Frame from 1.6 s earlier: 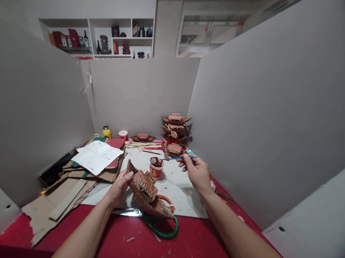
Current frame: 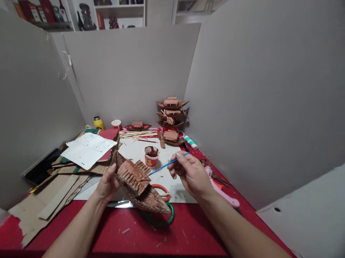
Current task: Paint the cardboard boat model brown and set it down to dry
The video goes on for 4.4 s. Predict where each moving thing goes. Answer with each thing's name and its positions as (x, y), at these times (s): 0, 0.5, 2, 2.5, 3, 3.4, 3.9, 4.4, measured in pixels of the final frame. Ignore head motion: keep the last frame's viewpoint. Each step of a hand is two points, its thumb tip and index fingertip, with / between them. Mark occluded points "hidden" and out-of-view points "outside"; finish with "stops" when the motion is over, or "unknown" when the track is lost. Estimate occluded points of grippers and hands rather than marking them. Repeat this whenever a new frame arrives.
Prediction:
brown cardboard boat model: (137, 186) (135, 184) (134, 175) (134, 174) (134, 173) (133, 172) stops
blue paintbrush: (166, 165) (167, 165) (163, 188) (164, 191) (164, 190) (165, 190) stops
left hand: (116, 164)/(123, 160) (115, 163)/(123, 159) (115, 160)/(120, 157) (115, 160)/(120, 158) (114, 160)/(119, 158) (113, 159)/(118, 157) stops
right hand: (177, 153)/(173, 160) (178, 151)/(175, 159) (173, 192)/(166, 189) (173, 198)/(165, 196) (175, 197)/(167, 195) (176, 197)/(167, 195) (176, 196)/(167, 195) (177, 196)/(170, 193)

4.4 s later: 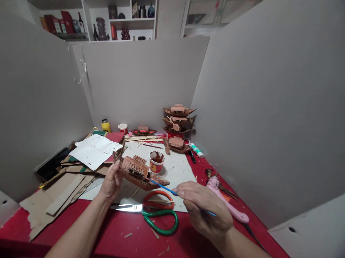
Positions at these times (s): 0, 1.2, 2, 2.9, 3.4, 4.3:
blue paintbrush: (175, 193) (176, 188) (178, 185) (178, 194) (175, 192) (175, 190)
right hand: (184, 202)/(177, 198) (185, 191)/(179, 191) (190, 190)/(183, 185) (192, 200)/(182, 196) (187, 196)/(179, 194) (185, 193)/(178, 191)

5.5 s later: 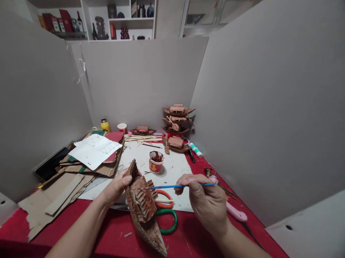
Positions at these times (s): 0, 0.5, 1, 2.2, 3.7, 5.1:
brown cardboard boat model: (144, 206) (145, 210) (144, 212) (137, 213) (137, 209) (137, 209)
blue paintbrush: (178, 186) (178, 183) (174, 184) (142, 179) (156, 170) (152, 174)
left hand: (132, 177)/(141, 174) (136, 183)/(144, 176) (138, 185)/(145, 177) (135, 184)/(144, 175) stops
right hand: (190, 182)/(183, 184) (185, 177)/(179, 182) (181, 177)/(175, 183) (142, 161)/(150, 174) (160, 158)/(162, 168) (156, 159)/(156, 170)

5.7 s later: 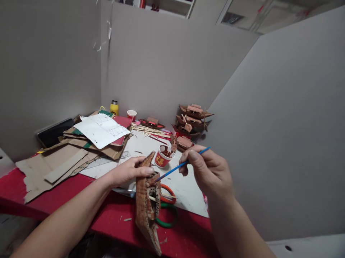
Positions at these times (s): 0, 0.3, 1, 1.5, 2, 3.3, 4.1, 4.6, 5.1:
brown cardboard boat model: (147, 201) (148, 201) (148, 203) (148, 204) (150, 193) (151, 188) (149, 163) (148, 158) (149, 159)
blue paintbrush: (177, 167) (175, 172) (175, 173) (179, 170) (203, 146) (179, 145) (209, 157) (196, 189) (191, 190)
left hand: (156, 170)/(160, 166) (155, 170)/(160, 165) (156, 172)/(159, 171) (155, 172)/(160, 169) (149, 159)/(153, 162) (147, 154)/(151, 158) (137, 144)/(139, 140) stops
right hand: (187, 154)/(181, 164) (186, 157)/(179, 167) (186, 157)/(179, 170) (193, 155)/(185, 168) (215, 137)/(204, 146) (181, 137)/(181, 145) (241, 153)/(222, 155) (208, 198)/(204, 191) (204, 201)/(195, 193)

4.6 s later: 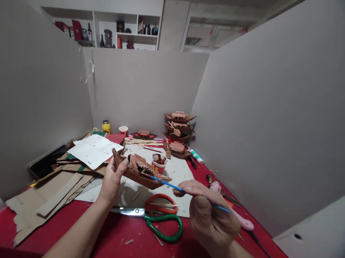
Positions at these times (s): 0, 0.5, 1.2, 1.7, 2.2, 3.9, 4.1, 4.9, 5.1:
brown cardboard boat model: (140, 170) (140, 171) (141, 171) (139, 169) (141, 170) (140, 168) (140, 168) (150, 184) (151, 185)
blue paintbrush: (181, 190) (175, 191) (173, 192) (174, 196) (170, 193) hidden (190, 189) (189, 176) (189, 180)
left hand: (126, 159)/(127, 152) (128, 160)/(127, 154) (130, 161)/(127, 155) (129, 159)/(126, 155) (131, 161)/(127, 155) (134, 164)/(126, 153) (132, 164)/(126, 152) (136, 171)/(137, 157) (136, 171)/(137, 157)
right hand: (194, 197)/(187, 190) (188, 200)/(177, 193) (181, 205)/(172, 196) (184, 205)/(175, 198) (179, 205)/(171, 198) unknown

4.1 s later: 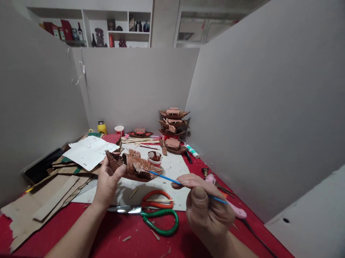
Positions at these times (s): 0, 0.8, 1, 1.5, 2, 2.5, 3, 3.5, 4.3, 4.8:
brown cardboard boat model: (134, 167) (143, 182) (144, 183) (144, 184) (143, 185) (142, 185) (142, 185) (139, 183) stops
blue paintbrush: (179, 183) (179, 171) (179, 176) (181, 176) (182, 173) (181, 177) (180, 174) (188, 172) (182, 179) (183, 177)
left hand: (124, 164)/(119, 152) (128, 170)/(130, 156) (128, 170)/(131, 156) (128, 172)/(131, 156) (126, 173)/(131, 157) (125, 170)/(131, 157) (124, 169)/(131, 158) (118, 166)/(126, 157) stops
right hand: (191, 188)/(183, 184) (197, 165)/(185, 170) (194, 166)/(184, 172) (196, 168)/(186, 173) (200, 166)/(192, 172) (200, 165)/(190, 171) (197, 165)/(187, 172) (204, 162)/(194, 170) (199, 165)/(187, 174) (197, 164)/(186, 173)

